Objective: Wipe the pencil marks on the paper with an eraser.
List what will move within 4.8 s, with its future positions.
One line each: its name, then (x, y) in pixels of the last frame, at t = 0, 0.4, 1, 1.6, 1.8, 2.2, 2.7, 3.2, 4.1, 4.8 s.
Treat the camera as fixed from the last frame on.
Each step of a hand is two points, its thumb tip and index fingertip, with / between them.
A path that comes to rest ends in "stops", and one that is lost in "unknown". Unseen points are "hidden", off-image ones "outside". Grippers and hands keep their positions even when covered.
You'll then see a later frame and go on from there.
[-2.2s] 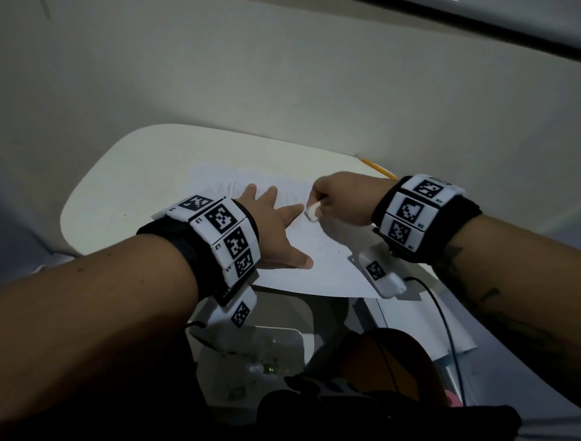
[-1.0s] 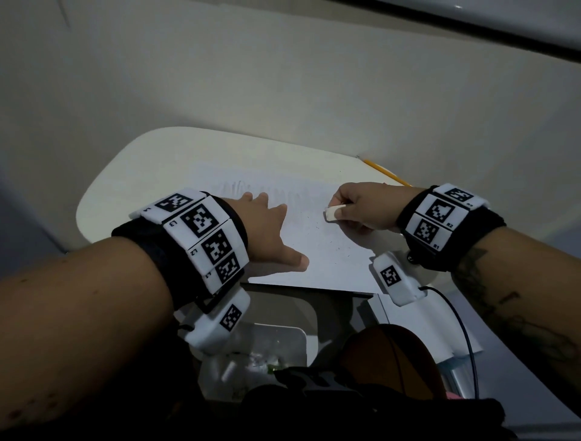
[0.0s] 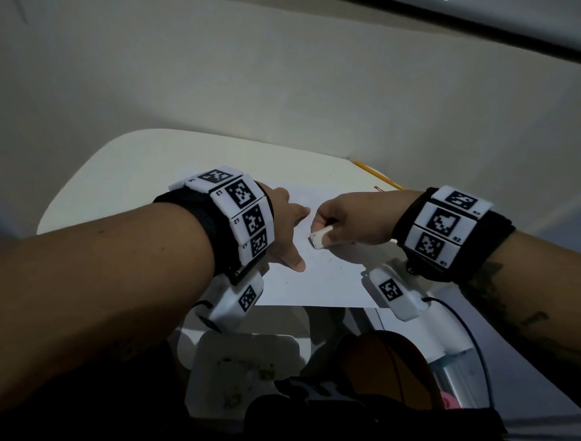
small white eraser: (320, 238) (321, 241) (320, 218) (326, 239) (323, 218) (326, 217) (330, 225) (336, 236) (302, 184) (293, 198)
left hand: (305, 267)/(304, 207) (305, 268)/(303, 207) (306, 268)/(306, 207) (308, 269)/(304, 207) (308, 272)/(304, 209) (309, 272)/(305, 209) (310, 273)/(306, 208) (311, 273)/(307, 208) (279, 260)/(260, 218) (283, 258)/(266, 214)
right hand: (310, 239)/(318, 236) (314, 244)/(319, 241) (313, 218)/(318, 216) (321, 243)/(324, 240) (316, 219)/(321, 216) (319, 217)/(325, 215) (323, 228)/(328, 224) (331, 239)/(335, 236) (300, 183)/(301, 184) (285, 200)/(293, 199)

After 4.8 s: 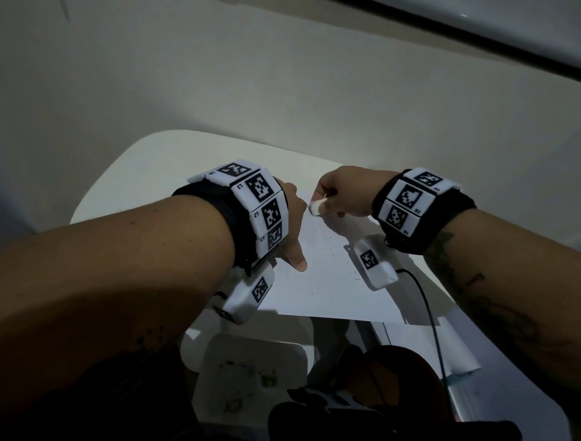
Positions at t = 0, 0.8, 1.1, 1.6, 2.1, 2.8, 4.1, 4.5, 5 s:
small white eraser: (317, 207) (316, 197) (328, 225) (329, 224) (330, 225) (322, 198) (332, 221) (331, 227) (327, 222)
left hand: (305, 267)/(287, 221) (306, 269)/(292, 217) (308, 270)/(294, 215) (313, 271)/(295, 215) (312, 273)/(295, 217) (313, 269)/(297, 210) stops
right hand: (309, 209)/(316, 208) (310, 201)/(314, 195) (324, 229)/(325, 223) (327, 225)/(326, 219) (327, 227)/(325, 221) (319, 200)/(320, 195) (332, 222)/(328, 215) (331, 230)/(328, 224) (327, 227)/(324, 221)

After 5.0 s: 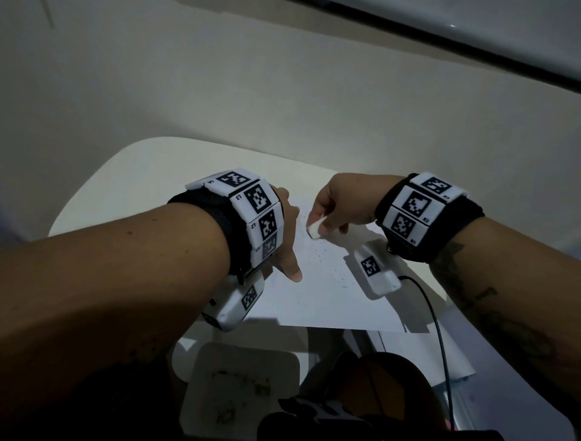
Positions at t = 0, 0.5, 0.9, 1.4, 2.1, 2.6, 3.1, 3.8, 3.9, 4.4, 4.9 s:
small white eraser: (315, 229) (316, 232) (315, 216) (318, 217) (326, 229) (328, 235) (319, 225) (319, 211) (322, 218) (322, 221) (326, 222)
left hand: (301, 278)/(288, 216) (298, 277)/(285, 217) (304, 279)/(288, 218) (303, 279)/(292, 215) (306, 280)/(296, 212) (306, 277)/(304, 204) (306, 276)/(302, 206) (307, 280)/(309, 207) stops
right hand: (314, 234)/(312, 228) (315, 236)/(312, 230) (309, 221)/(312, 217) (310, 223)/(316, 218) (325, 231)/(322, 224) (326, 238)/(321, 231) (313, 231)/(317, 225) (315, 212)/(320, 210) (316, 220)/(322, 218) (316, 226)/(321, 221) (325, 227)/(324, 221)

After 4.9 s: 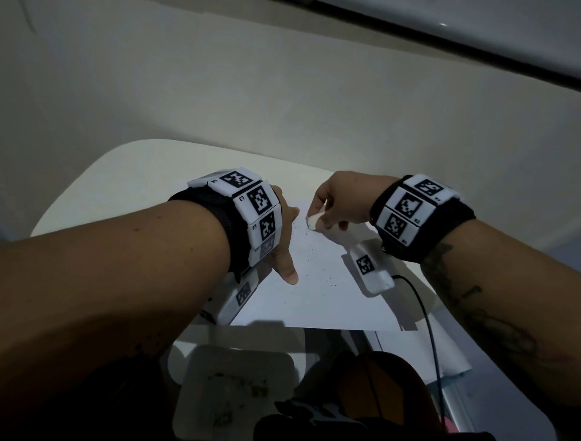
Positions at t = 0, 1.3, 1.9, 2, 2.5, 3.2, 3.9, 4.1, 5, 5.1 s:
small white eraser: (314, 221) (319, 212) (316, 213) (322, 207) (327, 220) (319, 214) (319, 217) (328, 243) (321, 224) (329, 242)
left hand: (295, 277)/(297, 204) (294, 279)/(297, 204) (294, 282)/(298, 206) (292, 279)/(296, 203) (303, 259)/(288, 230) (302, 262)/(286, 224) stops
right hand: (313, 226)/(312, 220) (318, 215)/(317, 212) (314, 213)/(314, 209) (324, 207)/(322, 201) (328, 221)/(327, 224) (312, 221)/(318, 215) (313, 220)/(316, 217) (326, 245)/(321, 238) (318, 227)/(320, 224) (327, 246)/(325, 240)

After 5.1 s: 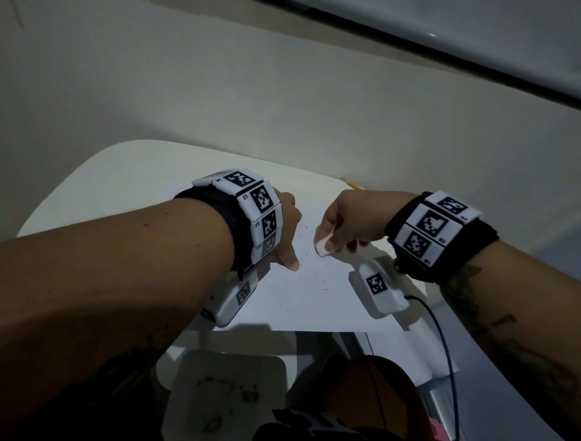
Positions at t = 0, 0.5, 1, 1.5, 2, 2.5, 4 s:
small white eraser: (323, 246) (322, 239) (323, 247) (320, 242) (310, 247) (311, 253) (329, 225)
right hand: (321, 250)/(320, 244) (322, 243)/(319, 238) (322, 251)/(318, 245) (317, 246)/(319, 242) (306, 251)/(309, 245) (307, 256)/(307, 251) (330, 227)/(331, 223)

